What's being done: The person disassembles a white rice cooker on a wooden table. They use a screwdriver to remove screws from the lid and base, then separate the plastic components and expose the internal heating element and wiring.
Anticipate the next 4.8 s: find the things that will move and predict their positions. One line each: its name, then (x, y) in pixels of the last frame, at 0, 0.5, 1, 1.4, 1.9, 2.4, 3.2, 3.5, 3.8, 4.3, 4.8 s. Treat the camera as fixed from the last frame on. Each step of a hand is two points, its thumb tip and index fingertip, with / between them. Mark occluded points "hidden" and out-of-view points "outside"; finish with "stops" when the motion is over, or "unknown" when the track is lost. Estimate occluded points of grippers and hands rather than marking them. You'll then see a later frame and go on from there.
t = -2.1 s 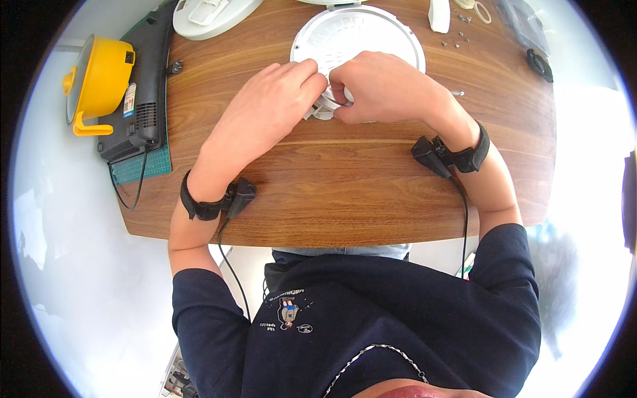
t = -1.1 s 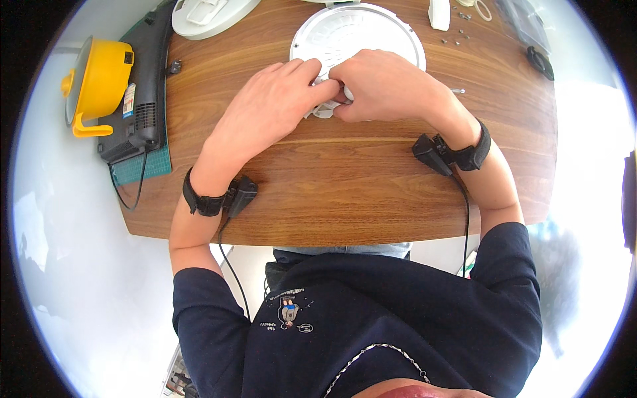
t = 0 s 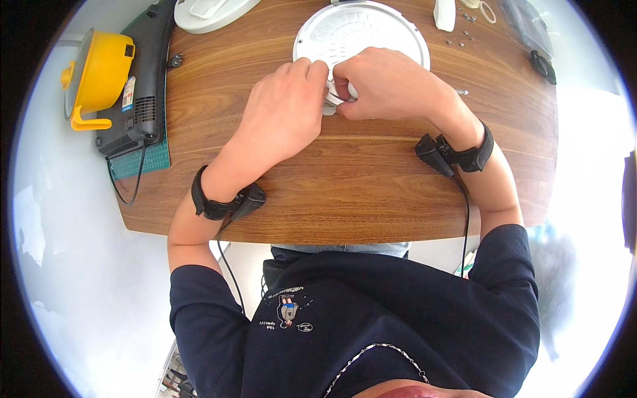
left hand: (314, 92)/(313, 85) (315, 91)/(313, 83) (318, 92)/(310, 84) (318, 91)/(312, 84) (318, 91)/(311, 85) (311, 95)/(314, 84) (318, 87)/(310, 83) (313, 85)/(310, 85) (313, 87)/(313, 83) (319, 90)/(307, 84) (316, 56)/(303, 55)

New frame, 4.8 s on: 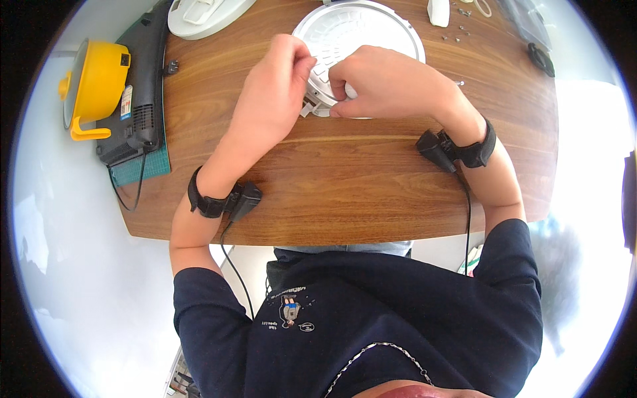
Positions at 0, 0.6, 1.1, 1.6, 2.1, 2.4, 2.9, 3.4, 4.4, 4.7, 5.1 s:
red and white screwdriver: (403, 89) (350, 53) (387, 36) (417, 25) (441, 18) (429, 22) (477, 49) (466, 43) (470, 47) (472, 41) (478, 39)
round metal inner lid plate: (356, 47) (356, 47) (356, 47) (356, 47) (357, 53) (360, 53) (351, 33) outside outside outside outside
left hand: (313, 58)/(299, 58) (296, 45)/(317, 53) (299, 52)/(304, 58) (333, 79)/(333, 79) (343, 114)/(337, 100) (346, 113)/(342, 100) (316, 65)/(323, 49) (256, 32)/(278, 2) (167, 27)/(164, 23) (167, 29)/(158, 28) (175, 20)/(160, 20)
right hand: (343, 107)/(349, 95) (318, 53)/(313, 46) (474, 21)/(478, 25) (459, 33)/(466, 31) (433, 23)/(436, 27) (418, 30)/(418, 23) (415, 7)/(416, 3) outside outside outside outside

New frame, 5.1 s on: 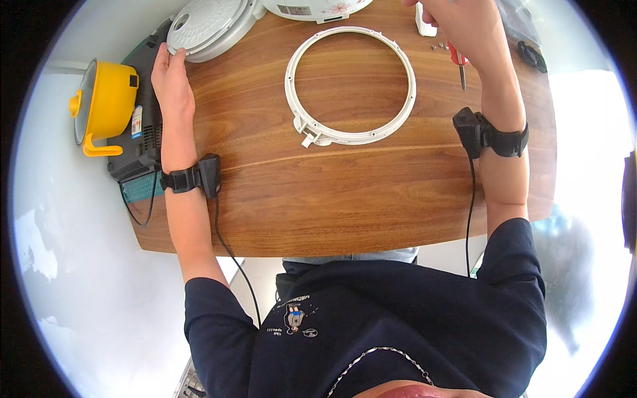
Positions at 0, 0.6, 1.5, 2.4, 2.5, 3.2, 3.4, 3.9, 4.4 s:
red and white screwdriver: (456, 52) (457, 52) (389, 68) (399, 119) (399, 118) (395, 114) (395, 114) (397, 113) (369, 123)
left hand: (182, 47)/(167, 46) (233, 44)/(235, 35) (319, 144)/(310, 101) (309, 148)/(298, 122) (311, 147)/(297, 121) (311, 129)/(293, 109) (310, 128)/(293, 109) (306, 126)/(293, 108) (311, 152)/(323, 117)
right hand: outside outside (360, 74)/(358, 68) (350, 129)/(358, 125) (350, 128)/(358, 124) (348, 117)/(357, 116) (348, 116)/(356, 115) (348, 124)/(353, 118) (355, 137)/(358, 127)

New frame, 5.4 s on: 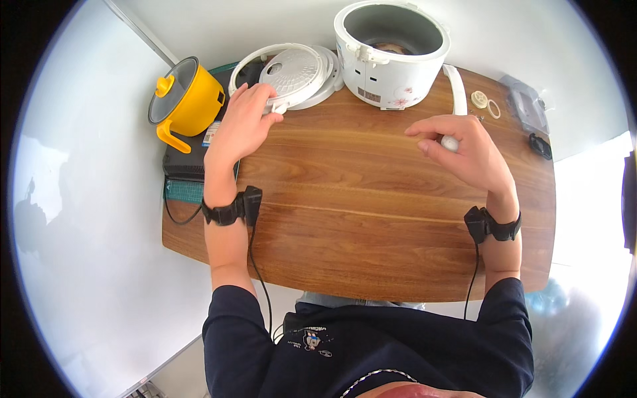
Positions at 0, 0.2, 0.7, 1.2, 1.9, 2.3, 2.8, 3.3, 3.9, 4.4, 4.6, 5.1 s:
red and white screwdriver: (451, 144) (449, 144) (448, 142) (481, 147) (499, 137) (501, 138) (499, 136) (501, 136) (501, 135) (509, 136) (507, 137) (499, 139)
white plastic lid ring: (278, 78) (286, 71) (297, 71) (315, 76) stops
white rice cooker body: (390, 55) (390, 55) (390, 55) (390, 55) (396, 59) (405, 92) (413, 115) (404, 110) (424, 129) (396, 112) (393, 107) (388, 101)
left hand: (276, 116)/(272, 100) (284, 104)/(279, 89) (293, 105)/(290, 87) (336, 94)/(337, 65) (396, 71)/(388, 63) (376, 114)/(379, 104) (320, 128)/(331, 95) (431, 160)/(412, 138) (407, 93)/(370, 107) (337, 40)/(347, 64) (343, 31)/(352, 56) (347, 38)/(350, 50)
right hand: (426, 144)/(414, 133) (425, 145)/(412, 131) (427, 142)/(415, 129) (460, 107)/(450, 100) (511, 89)/(499, 79) (518, 90)/(507, 74) (516, 87)/(508, 75) (515, 87)/(505, 78) (516, 85)/(505, 80) (526, 84)/(515, 78) (524, 86)/(513, 79) (510, 85)/(499, 80)

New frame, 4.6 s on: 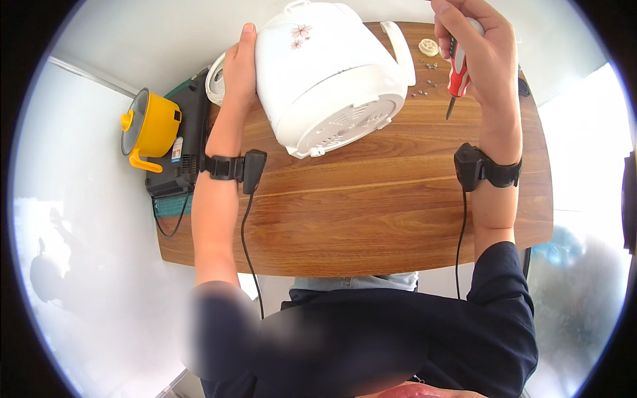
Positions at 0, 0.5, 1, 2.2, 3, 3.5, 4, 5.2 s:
red and white screwdriver: (459, 73) (449, 77) (436, 96) (371, 174) (351, 174) stops
white rice cooker body: (330, 78) (330, 73) (330, 72) (322, 82) (317, 81) (314, 78) (315, 78) (323, 67)
left hand: (249, 26)/(274, 43) (264, 28)/(279, 37) (264, 30)/(276, 35) (273, 59)/(281, 31) (268, 61)/(279, 36) (269, 64)/(283, 34) (267, 63)/(285, 33) (278, 78)/(271, 79)
right hand: (437, 1)/outside (420, 7)/(409, 8) (379, 47)/(371, 42) (323, 223)/(327, 215) (317, 207)/(311, 195) (322, 217)/(309, 198) (309, 236)/(299, 220) (352, 6)/(348, 17)

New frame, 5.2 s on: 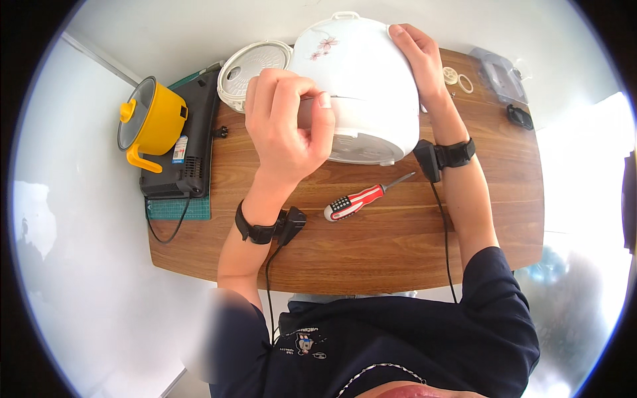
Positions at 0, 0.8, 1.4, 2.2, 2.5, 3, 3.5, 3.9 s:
white rice cooker body: (355, 88) (358, 91) (359, 93) (366, 95) (367, 102) (345, 93) stops
left hand: (318, 95)/(312, 95) (328, 98)/(308, 93) (338, 98)/(307, 100) (379, 130)/(365, 110) (379, 135)/(356, 115) (286, 87)/(280, 89) (337, 100)/(319, 88) (334, 105)/(316, 89)
right hand: (392, 30)/(381, 38) (397, 26)/(392, 47) (395, 25)/(388, 45) (391, 22)/(391, 42) (390, 23)/(395, 40) (381, 38)/(371, 32) (384, 25)/(380, 40) (383, 24)/(380, 39)

